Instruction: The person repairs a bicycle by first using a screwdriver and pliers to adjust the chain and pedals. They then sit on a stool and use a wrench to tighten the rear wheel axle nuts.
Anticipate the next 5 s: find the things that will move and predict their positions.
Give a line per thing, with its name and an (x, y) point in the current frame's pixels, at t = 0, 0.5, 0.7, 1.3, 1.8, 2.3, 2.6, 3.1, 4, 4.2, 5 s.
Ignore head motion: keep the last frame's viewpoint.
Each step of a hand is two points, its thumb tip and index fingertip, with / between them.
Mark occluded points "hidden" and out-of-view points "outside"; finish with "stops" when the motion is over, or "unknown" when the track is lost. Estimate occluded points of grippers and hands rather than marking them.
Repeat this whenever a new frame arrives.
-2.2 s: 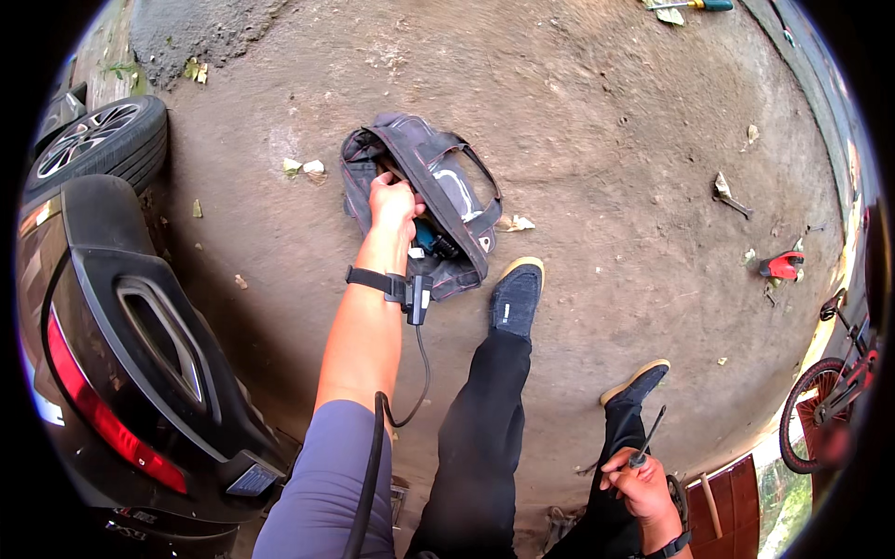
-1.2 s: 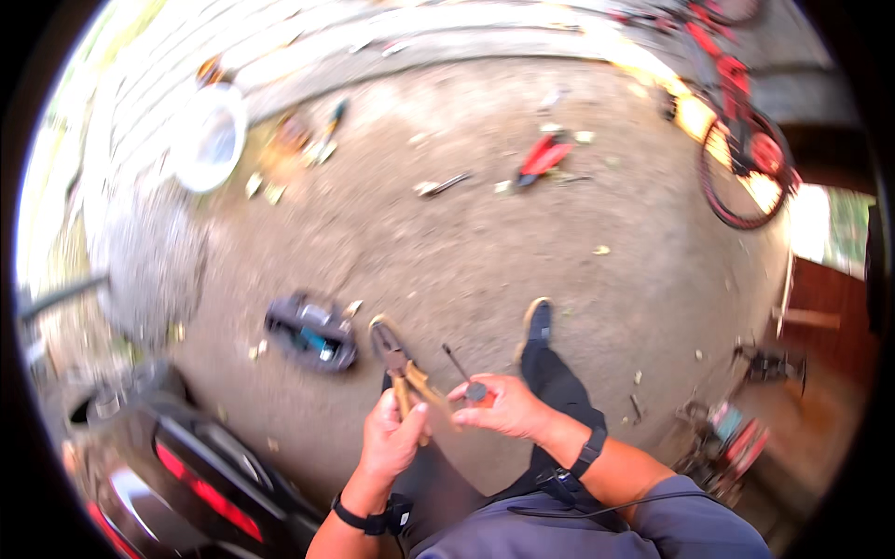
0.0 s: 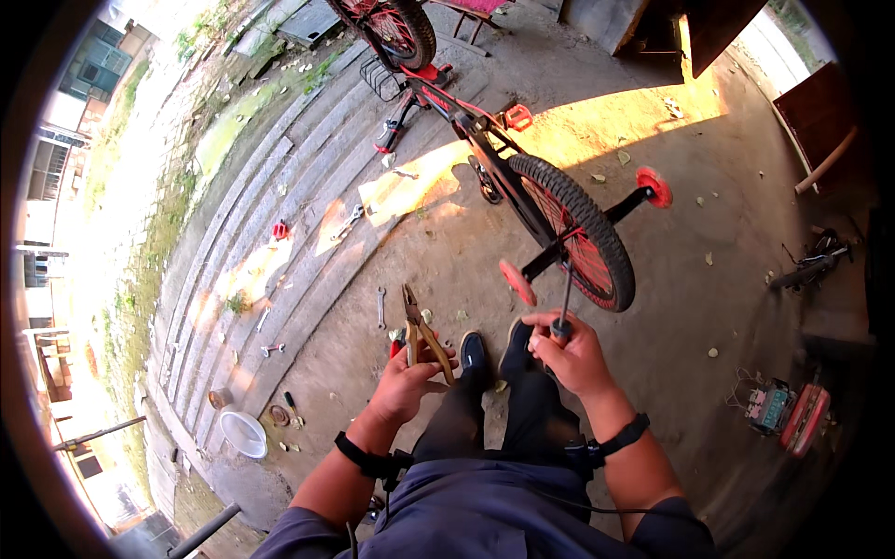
yellow-handled pliers: (417, 327) (391, 225) (386, 192) (440, 123) (414, 99) (424, 110) (433, 108) (446, 128) stops
orange-and-black screwdriver: (562, 321) (507, 185) (500, 177) (492, 179) (486, 183) (475, 184) (473, 180) (468, 176) stops
black bicycle crank arm: hidden (459, 124) (459, 124) (454, 125) (436, 121) (433, 131) hidden hidden hidden hidden hidden
left hand: (435, 367)/(438, 337) (405, 263)/(406, 241) (391, 224)/(394, 207) (459, 141)/(440, 137) (425, 115)/(416, 117) (428, 124)/(424, 125) (407, 107)/(426, 100) (416, 108)/(429, 109) (427, 105)/(446, 111) (428, 105)/(445, 113) (428, 109)/(436, 116)
right hand: (535, 339)/(526, 323) (497, 195)/(501, 173) (490, 183)/(499, 164) (481, 183)/(491, 166) (479, 187)/(489, 170) (474, 189)/(484, 166) (470, 189)/(484, 161) (467, 186)/(482, 157) stops

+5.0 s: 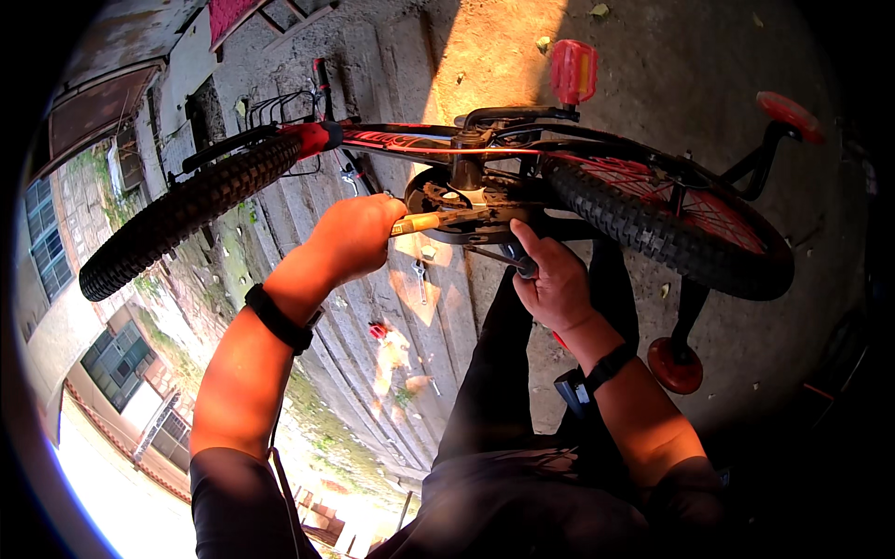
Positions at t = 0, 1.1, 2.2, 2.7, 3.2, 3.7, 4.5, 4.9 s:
yellow-handled pliers: (435, 219) (426, 223) (428, 228) (426, 229) (414, 227) (423, 222) stops
left hand: (382, 228)/(400, 222) (376, 233)/(399, 218) (372, 242)/(376, 237) (375, 244)/(381, 234) (357, 248)/(374, 239) (371, 238)/(392, 225) (370, 238)/(374, 236) (367, 237)/(373, 236)

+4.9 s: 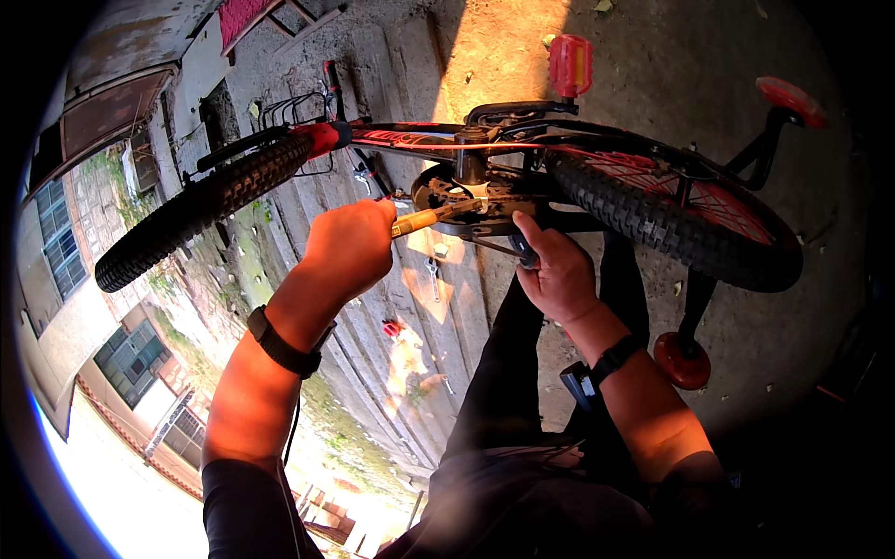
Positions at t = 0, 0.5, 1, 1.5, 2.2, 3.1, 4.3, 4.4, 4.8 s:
yellow-handled pliers: (432, 215) (429, 222) (408, 225) (421, 214) (404, 208) (403, 205) (429, 218) (429, 223) (438, 235)
orange-and-black screwdriver: (522, 253) (523, 254) (528, 224) (532, 210) (506, 209) (498, 203) (503, 205) (510, 210) (519, 220)
left hand: (374, 230)/(381, 230) (370, 242)/(393, 227) (395, 261)/(401, 251) (445, 248)/(446, 229) (455, 223)/(445, 211) (459, 215)/(454, 211) (482, 237)/(476, 231) (477, 241)/(475, 236) (461, 267)/(462, 254)
right hand: (529, 262)/(519, 214) (528, 264)/(519, 213) (527, 241)/(526, 211) (517, 229)/(534, 207) (504, 229)/(493, 180) (502, 219)/(498, 194) (511, 215)/(510, 200) (514, 219)/(511, 195) (523, 221)/(518, 200)

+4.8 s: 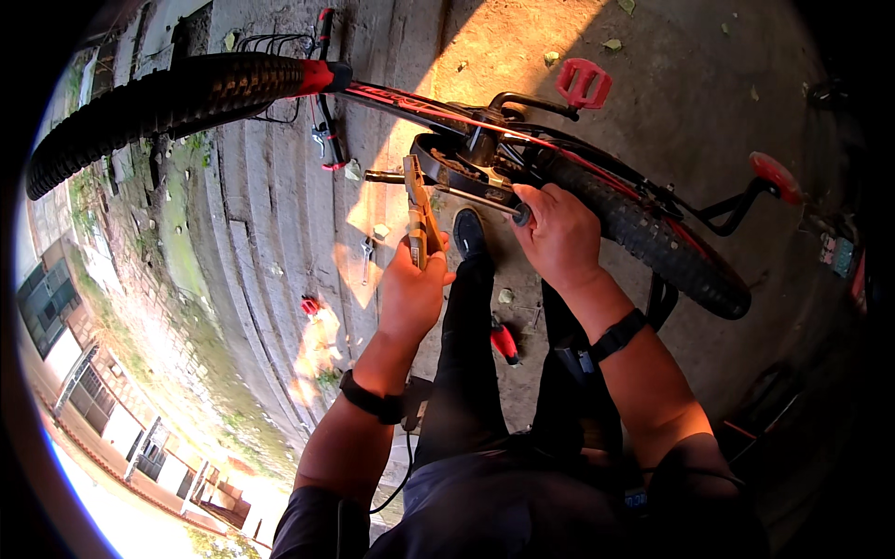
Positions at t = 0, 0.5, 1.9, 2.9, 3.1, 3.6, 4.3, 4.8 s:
yellow-handled pliers: (420, 210) (427, 217) (429, 186) (376, 167) (370, 179) (363, 187) (366, 262) (380, 292)
orange-and-black screwdriver: (515, 212) (505, 229) (500, 231) (504, 219) (505, 216) (510, 205) (510, 203) (525, 205)
left hand: (438, 249)/(438, 235) (378, 251)/(390, 210) (372, 165)/(385, 162) (318, 180)/(349, 156) (314, 196)/(343, 171) (323, 224)/(348, 190) (363, 294)/(366, 279) (388, 312)/(396, 311)
right hand: (516, 215)/(521, 193) (509, 225)/(511, 202) (510, 226)/(510, 204) (517, 224)/(519, 203) (519, 218)/(520, 200) (514, 210)/(509, 175) (513, 205)/(509, 175) (515, 213)/(518, 174)

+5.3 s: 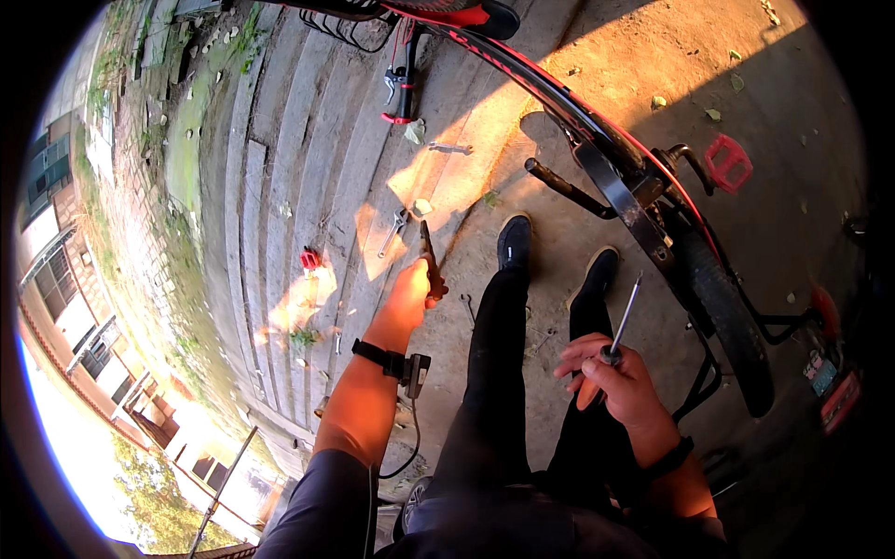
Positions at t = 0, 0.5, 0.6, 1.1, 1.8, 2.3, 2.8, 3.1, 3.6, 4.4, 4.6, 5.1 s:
yellow-handled pliers: (429, 261) (424, 158) stops
orange-and-black screwdriver: (610, 356) (582, 348) (596, 353) (579, 379) (547, 434) (557, 428) (546, 421) (544, 413) (584, 366) (628, 349) (628, 347) (644, 348)
small screw: hidden hidden hidden (612, 375) (629, 350) (641, 330) (642, 337) (631, 333) (629, 261) (621, 237) (683, 267) hidden
left hand: (424, 255)/(435, 272) (468, 309)/(465, 300) (521, 379)/(512, 357) (552, 447)/(539, 404) (521, 501)/(508, 453) (524, 486)/(524, 445) (496, 463)/(510, 429) (492, 455)/(504, 427) (539, 429)/(543, 408) (586, 411)/(605, 389) (587, 413)/(604, 389) (602, 414)/(630, 393)
right hand: (586, 365)/(569, 356) (569, 353)/(534, 332) (587, 354)/(542, 331) (625, 379)/(603, 350) (644, 356)/(630, 347) (655, 329)/(642, 320) (655, 333)/(645, 327) (647, 328)/(633, 320) (637, 264)/(624, 262) (627, 245)/(612, 250) (635, 264)/(646, 250) (626, 253)/(645, 223)

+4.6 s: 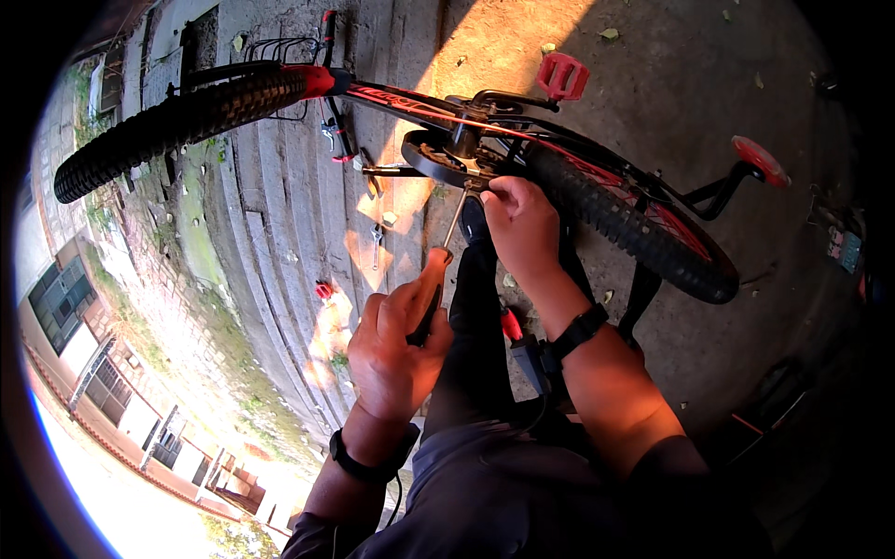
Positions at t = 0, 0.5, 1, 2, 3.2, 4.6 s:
orange-and-black screwdriver: (439, 257) (443, 254) (459, 240) (459, 231) (435, 248) (430, 239)
left hand: (433, 314)/(416, 288) (439, 311)/(426, 285) (447, 301)/(451, 266) (443, 277)/(447, 236) (454, 297)/(441, 256) (460, 301)/(431, 268)
right hand: (483, 199)/(490, 185) (475, 194)/(472, 166) (473, 194)/(471, 168) (466, 195)/(465, 168) (435, 196)/(414, 207) (445, 190)/(420, 199)

